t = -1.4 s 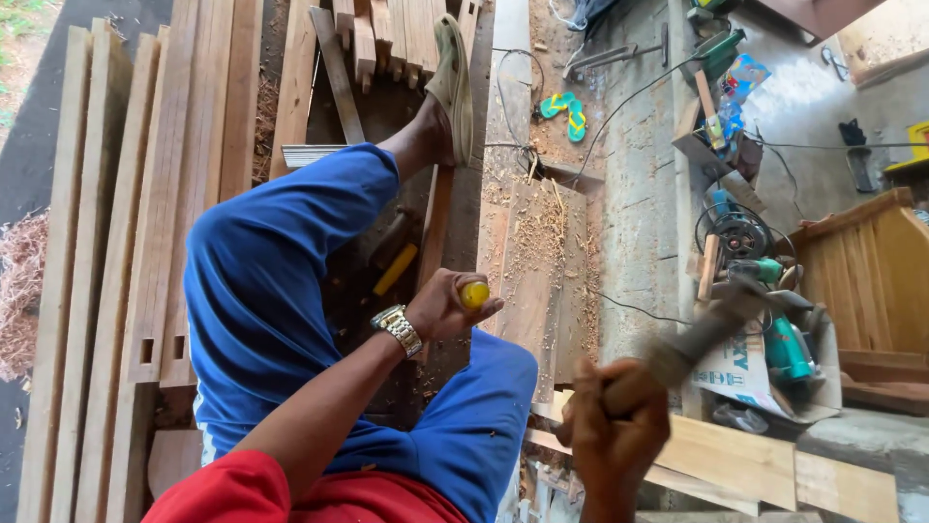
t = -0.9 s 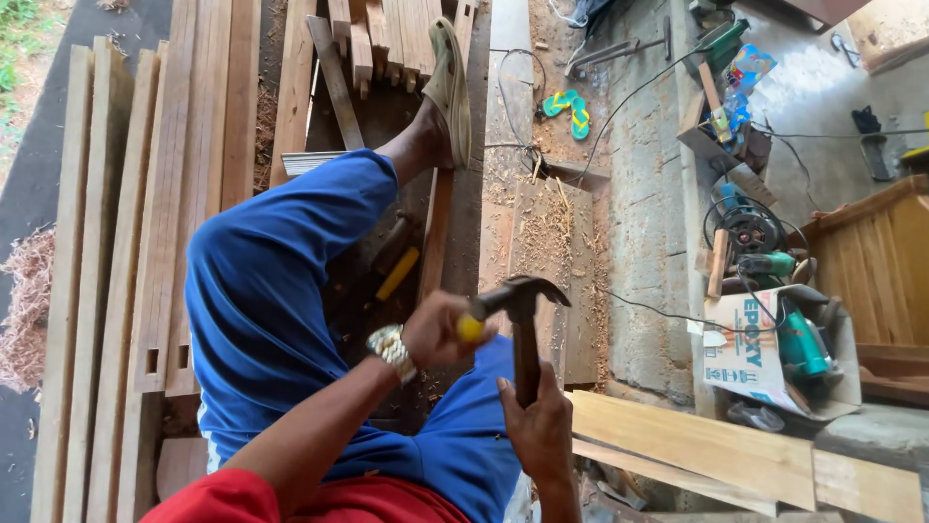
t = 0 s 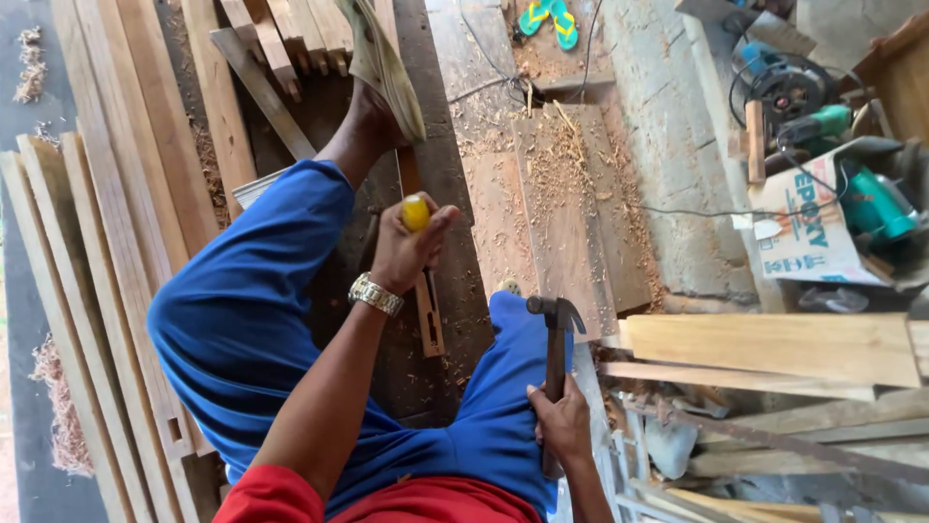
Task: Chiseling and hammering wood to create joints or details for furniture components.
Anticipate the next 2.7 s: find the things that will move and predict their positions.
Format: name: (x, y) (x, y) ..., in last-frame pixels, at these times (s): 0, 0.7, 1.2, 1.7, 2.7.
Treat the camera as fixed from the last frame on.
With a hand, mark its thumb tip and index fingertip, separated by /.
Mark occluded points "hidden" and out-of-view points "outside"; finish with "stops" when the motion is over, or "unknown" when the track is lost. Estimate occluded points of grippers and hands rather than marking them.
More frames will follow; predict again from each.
claw hammer with dark handle: (555, 356) (554, 353) (556, 303) (829, 241) (491, 288)
yellow-handled chisel: (417, 216) (405, 218) (443, 242) (445, 247) (444, 278)
left hand: (453, 213)/(438, 228) (442, 209)/(429, 228) (481, 237)/(454, 252) (477, 242)/(454, 255) (468, 267)/(461, 255)
right hand: (529, 387)/(542, 390) (530, 384)/(544, 387) (528, 347)/(550, 348) (686, 224)/(704, 225) (505, 334)/(519, 315)

